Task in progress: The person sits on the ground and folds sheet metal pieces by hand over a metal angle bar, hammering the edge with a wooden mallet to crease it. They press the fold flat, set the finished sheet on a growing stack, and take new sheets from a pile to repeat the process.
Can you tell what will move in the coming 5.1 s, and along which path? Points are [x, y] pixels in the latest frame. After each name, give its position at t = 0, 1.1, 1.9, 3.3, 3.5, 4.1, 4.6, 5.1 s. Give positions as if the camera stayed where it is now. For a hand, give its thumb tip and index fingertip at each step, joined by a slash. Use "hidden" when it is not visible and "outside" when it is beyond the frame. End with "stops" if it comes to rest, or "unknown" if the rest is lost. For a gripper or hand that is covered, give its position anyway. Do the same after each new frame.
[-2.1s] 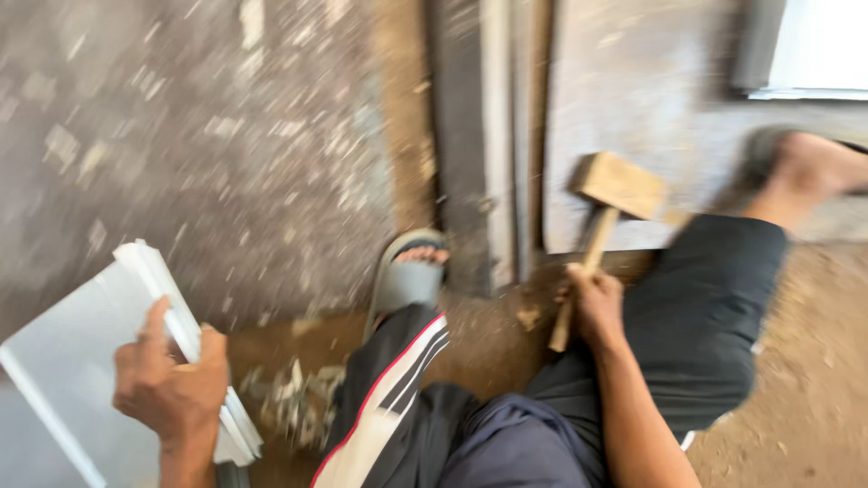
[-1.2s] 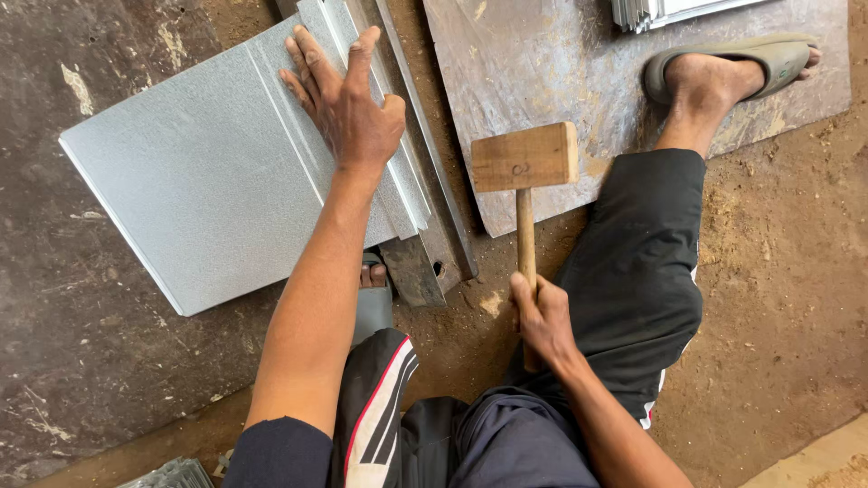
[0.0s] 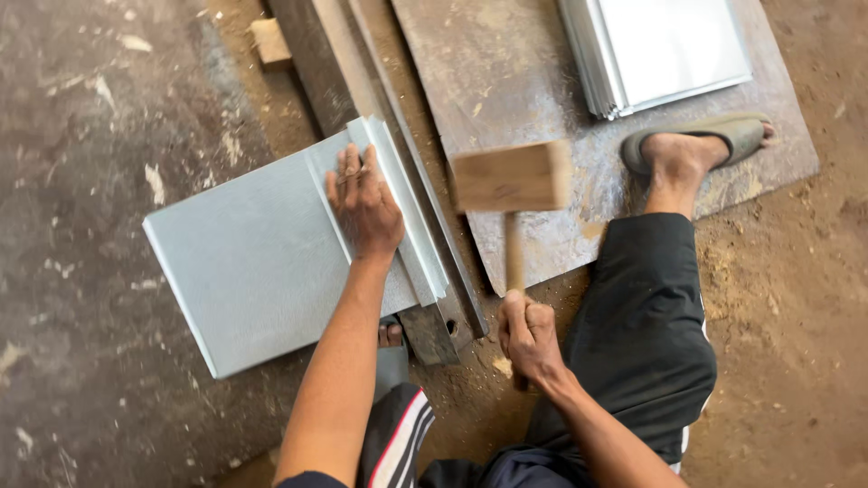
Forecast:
wooden mallet: [511, 202] [486, 282] [473, 279] [542, 277] [500, 287] [462, 216] [458, 107] [571, 97]
left hand: [374, 178]/[366, 145] [372, 178]/[367, 147] [388, 176]/[401, 175] [388, 180]/[399, 179] [389, 180]/[397, 170] [400, 196]/[405, 191] stops
right hand: [503, 296]/[503, 333] [517, 357]/[520, 387] [496, 352]/[508, 377] [530, 374]/[527, 394] [517, 370]/[519, 392] [487, 285]/[489, 319] [475, 217]/[475, 249] [485, 217]/[485, 238]

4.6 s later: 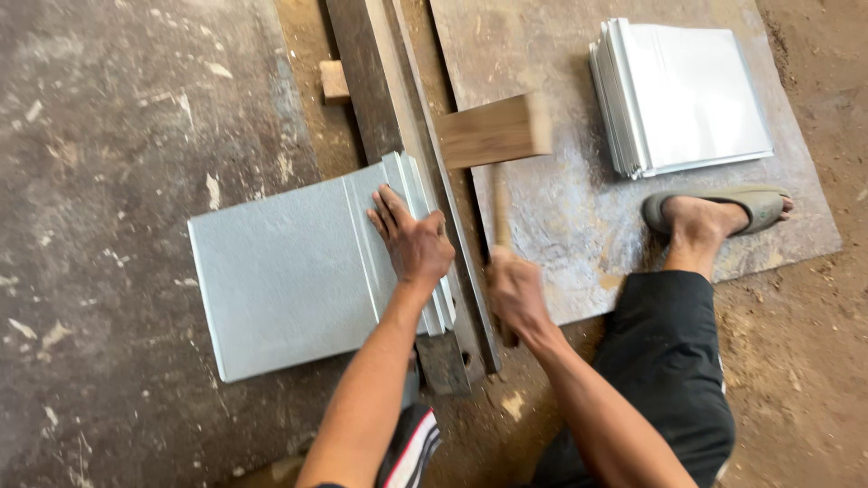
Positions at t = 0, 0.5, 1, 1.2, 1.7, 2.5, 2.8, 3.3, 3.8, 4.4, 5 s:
wooden mallet: [495, 155] [597, 156] [502, 164] [544, 182] [511, 249] [487, 271] [501, 227] [467, 194] [458, 181] [490, 192] [554, 256]
left hand: [433, 225]/[438, 224] [436, 225]/[439, 222] [433, 219]/[425, 193] [407, 208]/[398, 180] [399, 219]/[394, 186] stops
right hand: [501, 255]/[497, 285] [512, 255]/[508, 276] [504, 253]/[502, 288] [535, 296]/[520, 324] [516, 337]/[513, 364] [526, 351]/[518, 380] [518, 311]/[508, 337] [503, 265]/[497, 295] [496, 245]/[495, 274] [500, 271]/[496, 299] [521, 336]/[512, 359]

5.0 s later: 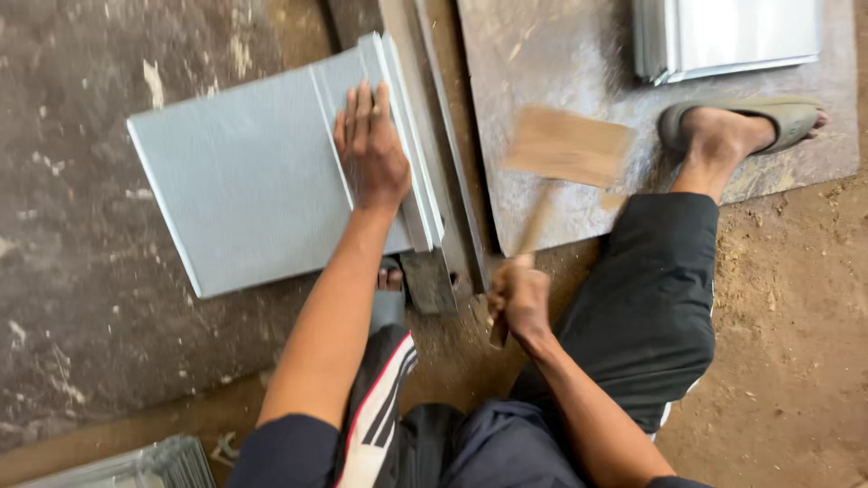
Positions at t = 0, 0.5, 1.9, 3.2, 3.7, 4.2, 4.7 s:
wooden mallet: [559, 171] [541, 215] [548, 230] stops
galvanized metal sheet with folded edge: [281, 169] [280, 170] [429, 135] [756, 12] [780, 10] [742, 47] [742, 47]
galvanized metal sheet with folded edge: [102, 480] [102, 480] hidden hidden hidden hidden outside
left hand: [380, 123]/[378, 82] [381, 123]/[378, 82] [461, 262]/[491, 235] [478, 213]/[483, 201] [492, 215]/[502, 198] [353, 238]/[349, 220] outside
right hand: [513, 256]/[501, 279] [513, 301]/[507, 330] [535, 210]/[515, 205] [641, 62]/[674, 62] [684, 60]/[714, 35] [540, 254]/[544, 231] [521, 301]/[519, 291]

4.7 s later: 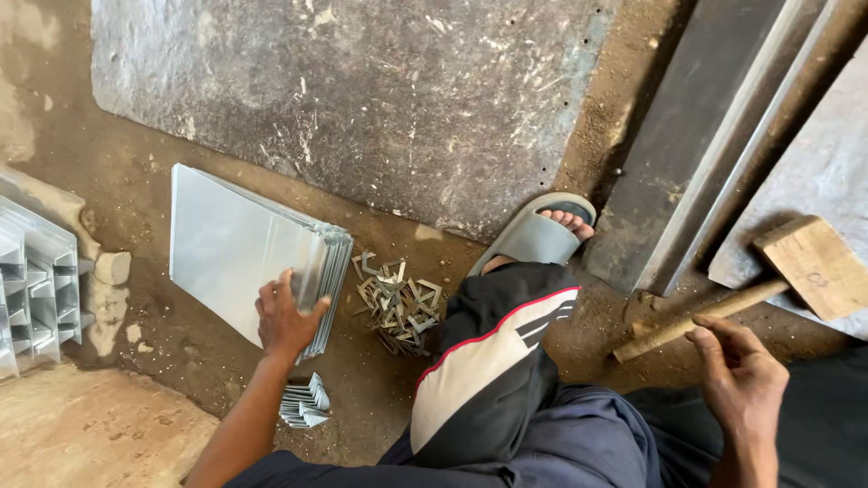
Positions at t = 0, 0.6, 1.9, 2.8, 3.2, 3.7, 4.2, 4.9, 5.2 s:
wooden mallet: [792, 281] [792, 281] [828, 284] outside outside [734, 259] [760, 204] outside outside
galvanized metal sheet with folded edge: [248, 258] [237, 252] [575, 58] [573, 56] [571, 59] [579, 61] [569, 71] stops
left hand: [321, 299]/[285, 267] [302, 266]/[282, 231] [742, 85]/[806, 40] [736, 75]/[755, 75] [753, 67]/[763, 68] [763, 80]/[802, 33] [736, 106]/[751, 94] [767, 104]/[748, 107] [754, 102]/[755, 98]
right hand: [699, 332]/[703, 322] [695, 342]/[696, 332] [743, 333]/[711, 350] [737, 365]/[699, 370] [700, 354]/[673, 359] [666, 330]/[646, 352] [706, 281]/[675, 310] [866, 163]/[809, 203] [798, 196]/[760, 233]

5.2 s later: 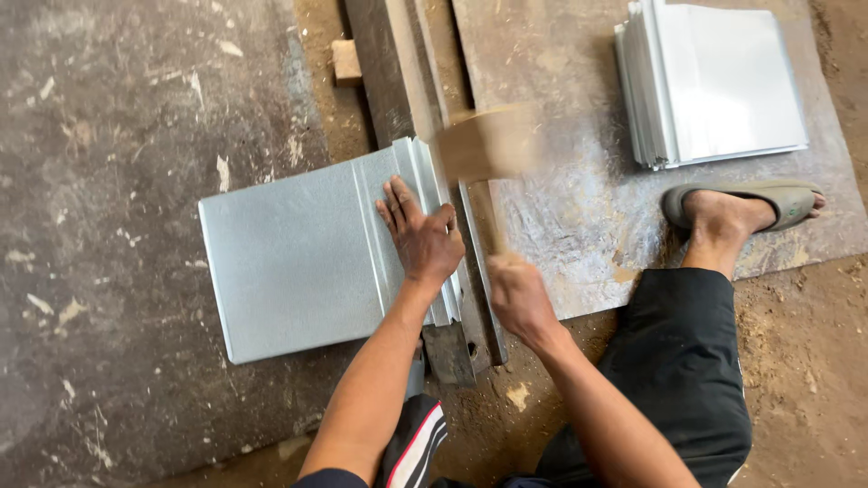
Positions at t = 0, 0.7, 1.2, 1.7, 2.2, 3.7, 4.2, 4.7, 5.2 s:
wooden mallet: [480, 168] [529, 122] [480, 224] [516, 217] [619, 277] [585, 175] [544, 148] [488, 151] [499, 185]
left hand: [451, 218]/[451, 215] [449, 224]/[452, 216] [441, 199]/[419, 173] [412, 209]/[406, 178] stops
right hand: [509, 262]/[512, 293] [522, 239]/[511, 266] [504, 284]/[508, 319] [529, 306]/[525, 331] [539, 356]/[527, 372] [531, 267]/[514, 301] [517, 237]/[507, 266] [510, 220]/[503, 251] [519, 254]/[509, 281]

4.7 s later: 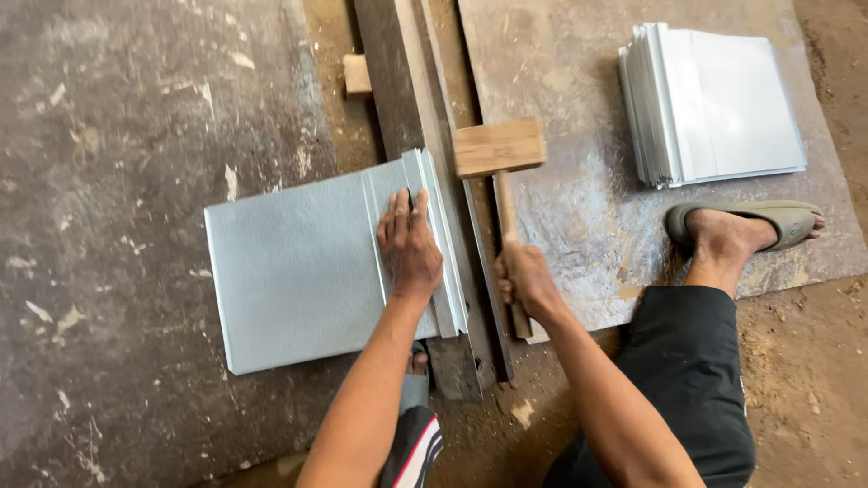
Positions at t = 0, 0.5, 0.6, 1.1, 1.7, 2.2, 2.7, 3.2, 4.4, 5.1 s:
wooden mallet: [500, 168] [510, 201] [581, 206] [594, 271] [537, 305] [562, 312] [588, 385] stops
galvanized metal sheet with folded edge: [331, 264] [331, 264] [328, 261] [327, 260] [327, 260] [328, 261] [451, 220] [540, 210] [732, 135] hidden
left hand: [420, 222]/[419, 192] [417, 223]/[418, 191] [418, 224]/[419, 190] [417, 226]/[418, 194] [415, 224]/[417, 193] [448, 236]/[440, 195] [470, 333]/[509, 310] [517, 322]/[559, 308] [497, 307]/[508, 288] [233, 395]/[220, 374]
right hand: [516, 235]/[508, 267] [524, 270]/[514, 296] [532, 281]/[518, 310] [542, 343]/[529, 369] [546, 382]/[535, 410] [552, 372]/[562, 379] [571, 277]/[541, 273] [599, 337]/[598, 284] [659, 174]/[672, 176] [568, 379]/[569, 361]

